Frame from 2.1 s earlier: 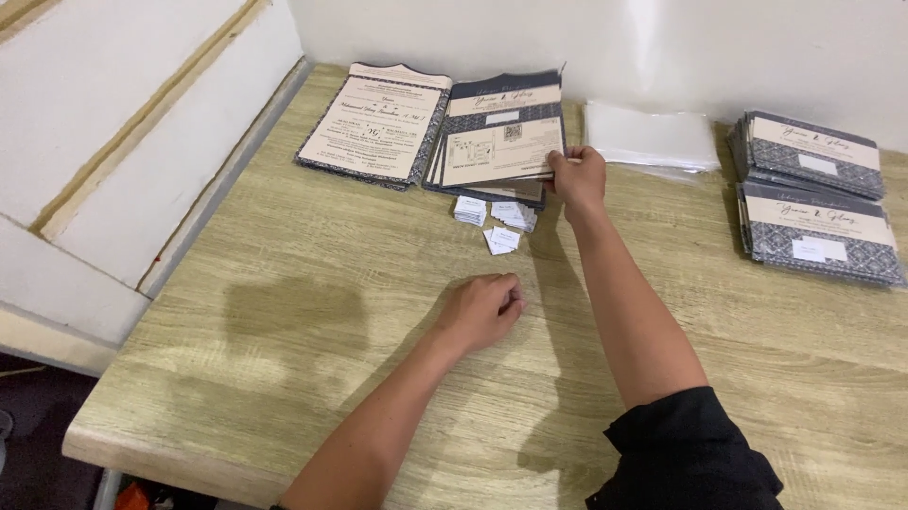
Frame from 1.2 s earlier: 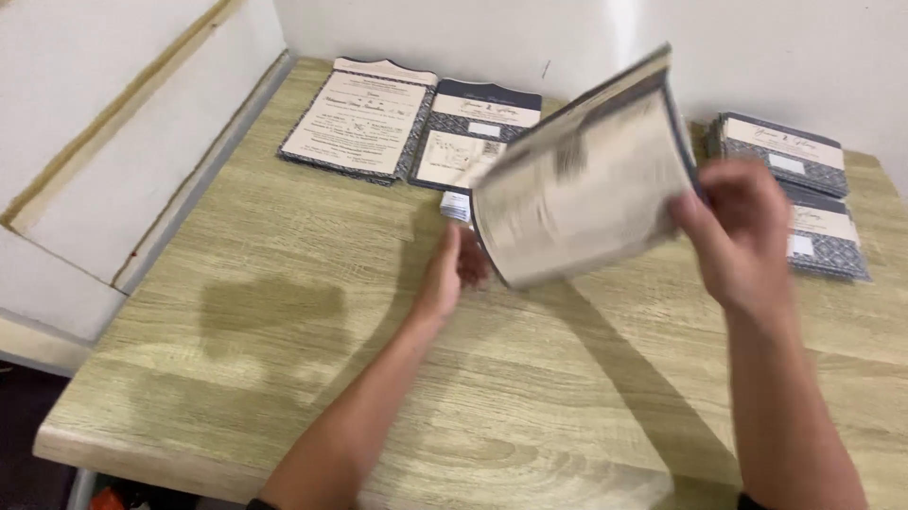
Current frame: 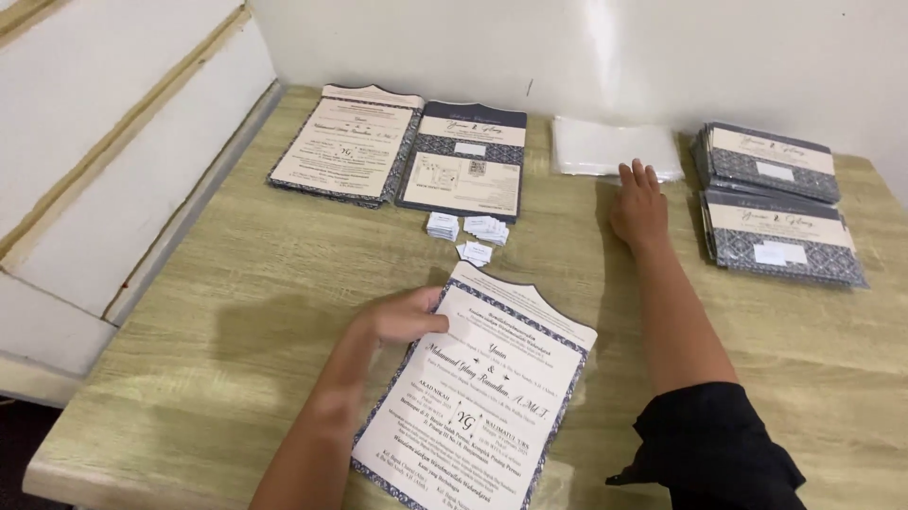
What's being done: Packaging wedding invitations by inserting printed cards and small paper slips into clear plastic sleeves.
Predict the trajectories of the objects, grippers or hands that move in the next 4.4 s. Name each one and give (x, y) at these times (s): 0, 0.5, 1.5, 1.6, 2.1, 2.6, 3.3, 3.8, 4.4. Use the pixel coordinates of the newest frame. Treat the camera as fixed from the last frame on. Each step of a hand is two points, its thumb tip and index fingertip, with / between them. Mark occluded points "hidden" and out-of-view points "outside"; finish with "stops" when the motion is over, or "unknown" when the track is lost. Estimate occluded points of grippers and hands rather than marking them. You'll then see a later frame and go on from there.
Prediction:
cream and navy invitation card: (475, 390) (475, 389) (475, 387) (466, 384) (376, 380) (358, 379) stops
clear plastic sleeve: (616, 146) (617, 149) (619, 148) (625, 151) (619, 338) (636, 407) (570, 420) (565, 425) (562, 440)
left hand: (452, 327)/(468, 315) (444, 325)/(465, 318) (446, 325)/(463, 317) (437, 330)/(458, 305) (343, 315)/(350, 305) (395, 286)/(389, 262) (571, 431)/(551, 390) (576, 452)/(581, 385) (578, 476)/(584, 385)
right hand: (624, 193)/(622, 168) (618, 188)/(622, 185) (672, 145)/(673, 145) (680, 149)/(675, 153) (599, 405)/(597, 388) (601, 389)/(599, 358) (604, 372)/(603, 350) (609, 363)/(609, 353) (591, 379)/(596, 371)

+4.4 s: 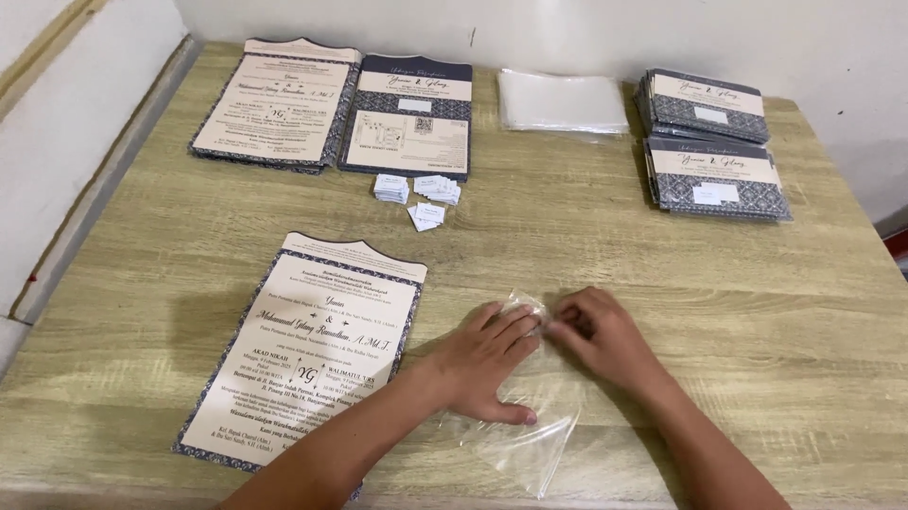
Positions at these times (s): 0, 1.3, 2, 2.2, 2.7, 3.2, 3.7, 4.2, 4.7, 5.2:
left hand: (535, 421)/(538, 336) (522, 424)/(531, 350) (526, 429)/(539, 344) (524, 430)/(537, 354) (530, 445)/(542, 366) (535, 441)/(539, 365) (530, 408)/(543, 351) (544, 442)/(563, 366) (531, 452)/(562, 373) (523, 421)/(547, 376)
right hand: (545, 329)/(549, 322) (552, 313)/(559, 321) (553, 312)/(546, 304) (549, 327)/(547, 314) (551, 323)/(552, 322) (578, 296)/(567, 308) (558, 327)/(556, 321) (571, 318)/(565, 323) (588, 299)/(574, 303) (580, 312)/(574, 322)

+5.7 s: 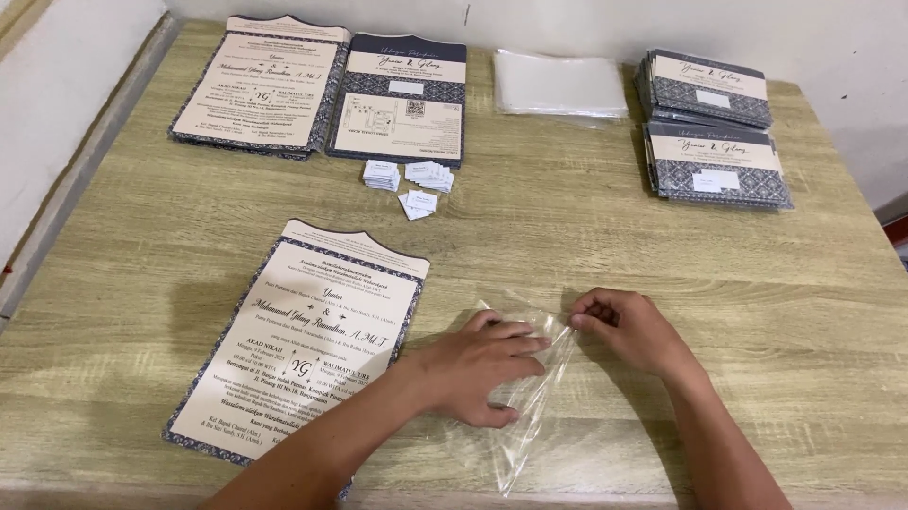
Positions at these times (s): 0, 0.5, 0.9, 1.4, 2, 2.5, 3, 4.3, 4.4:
clear plastic sleeve: (504, 385) (507, 403) (513, 419) (555, 404) (561, 306) (573, 312) (581, 317) (568, 311) (565, 308)
left hand: (516, 419)/(543, 371) (532, 355)/(541, 339) (508, 333)/(513, 320) (500, 315)/(503, 313) (477, 303)/(476, 279) (490, 325)/(494, 301) (500, 334)/(505, 299) (499, 315)/(497, 303) (489, 302)/(493, 297)
right hand: (571, 319)/(567, 321) (573, 313)/(568, 317) (563, 324)/(559, 329) (570, 306)/(568, 288) (559, 351)/(556, 315) (568, 329)/(560, 305) (527, 343)/(534, 280) (560, 302)/(556, 299) (561, 301)/(555, 299)

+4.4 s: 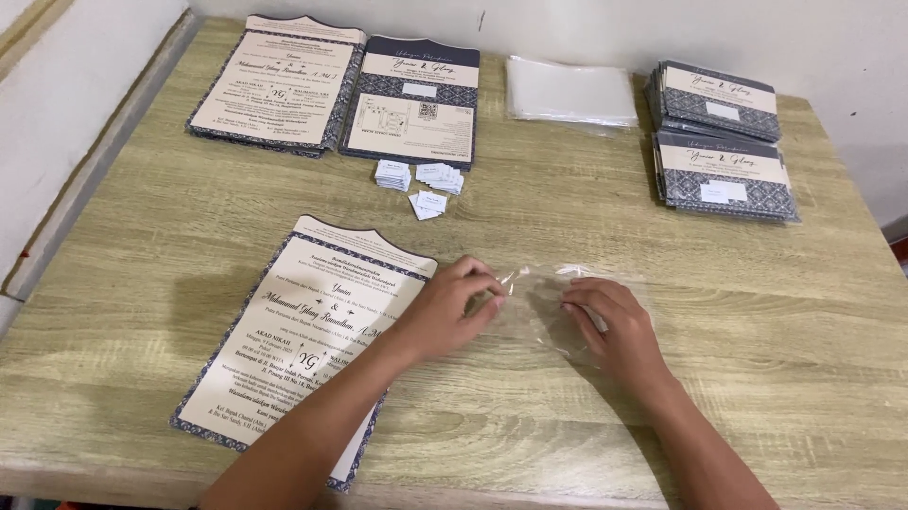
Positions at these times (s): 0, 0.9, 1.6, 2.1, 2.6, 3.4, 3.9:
clear plastic sleeve: (572, 312) (573, 321) (564, 324) (551, 322) (549, 314) (546, 308) (548, 301)
left hand: (498, 303)/(501, 298) (510, 341)/(513, 339) (520, 321)/(514, 326) (515, 317)/(512, 323) (505, 312)/(509, 315) (506, 315)/(520, 317) (501, 323)/(510, 319)
right hand: (568, 305)/(562, 302) (556, 313)/(552, 309) (545, 323)/(544, 320) (582, 291)/(578, 275) (598, 282)/(589, 266) (548, 331)/(546, 309) (558, 314)/(562, 311)

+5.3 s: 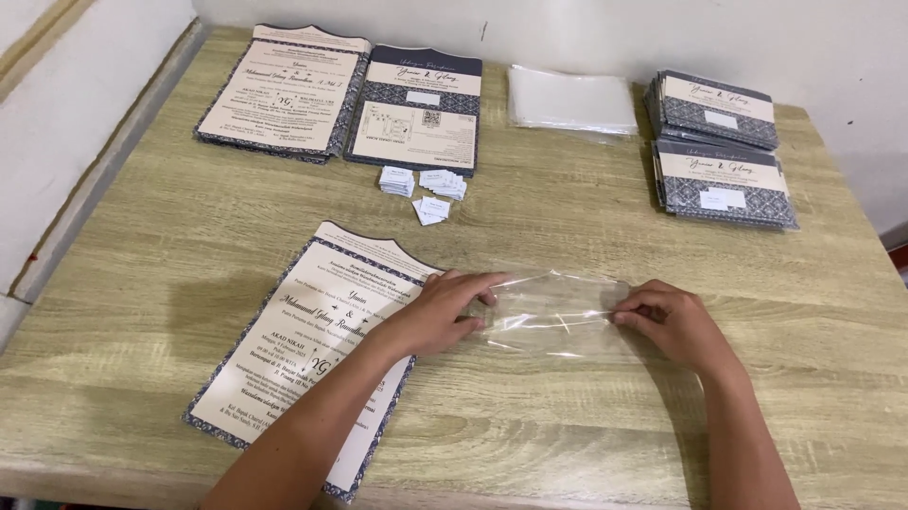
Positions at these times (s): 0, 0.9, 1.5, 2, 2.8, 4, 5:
cream and navy invitation card: (322, 344) (322, 344) (322, 344) (322, 344) (420, 359) (495, 370) (499, 376)
clear plastic sleeve: (556, 316) (561, 364) (527, 412) (533, 408) (626, 316) stops
left hand: (479, 323)/(511, 281) (520, 360)/(520, 332) (517, 342)/(518, 334) (401, 272)/(375, 243) (424, 285)/(417, 243) (469, 311)/(471, 292) (474, 310)/(447, 272)
right hand: (615, 320)/(616, 311) (574, 333)/(568, 295) (543, 320)/(539, 292) (543, 382)/(544, 298) (486, 377)/(487, 347) (508, 326)/(511, 283) (552, 301)/(569, 286)

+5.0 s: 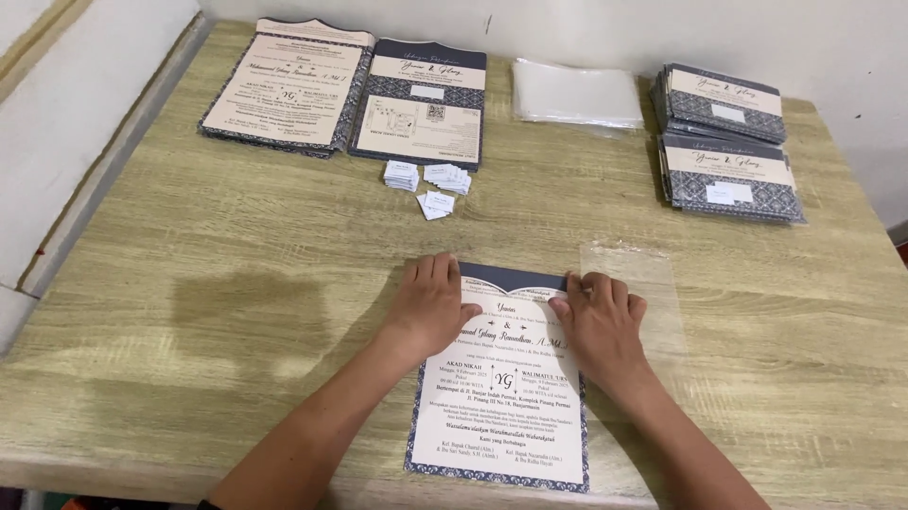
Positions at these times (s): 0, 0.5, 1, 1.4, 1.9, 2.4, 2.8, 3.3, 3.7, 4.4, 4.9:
cream and navy invitation card: (502, 371) (492, 337) (506, 299) (499, 294) (487, 300) (481, 291) (480, 292) (480, 291) (483, 288) (480, 298) (492, 359)
left hand: (477, 305)/(450, 267) (493, 361)/(493, 293) (468, 382)/(486, 314) (474, 341)/(477, 307) (449, 286)/(455, 283) (445, 299)/(455, 247) (472, 340)/(460, 274) (436, 350)/(449, 270) (434, 304)/(444, 248) (458, 283)/(458, 260) (475, 325)/(473, 306)
right hand: (555, 296)/(572, 281) (530, 458)/(503, 326) (545, 369)/(538, 296) (558, 312)/(564, 259) (538, 324)/(555, 274) (523, 325)/(526, 272) (494, 330)/(504, 301) (528, 341)/(526, 294) (561, 330)/(540, 303) (520, 320)/(536, 263) (514, 321)/(518, 305)

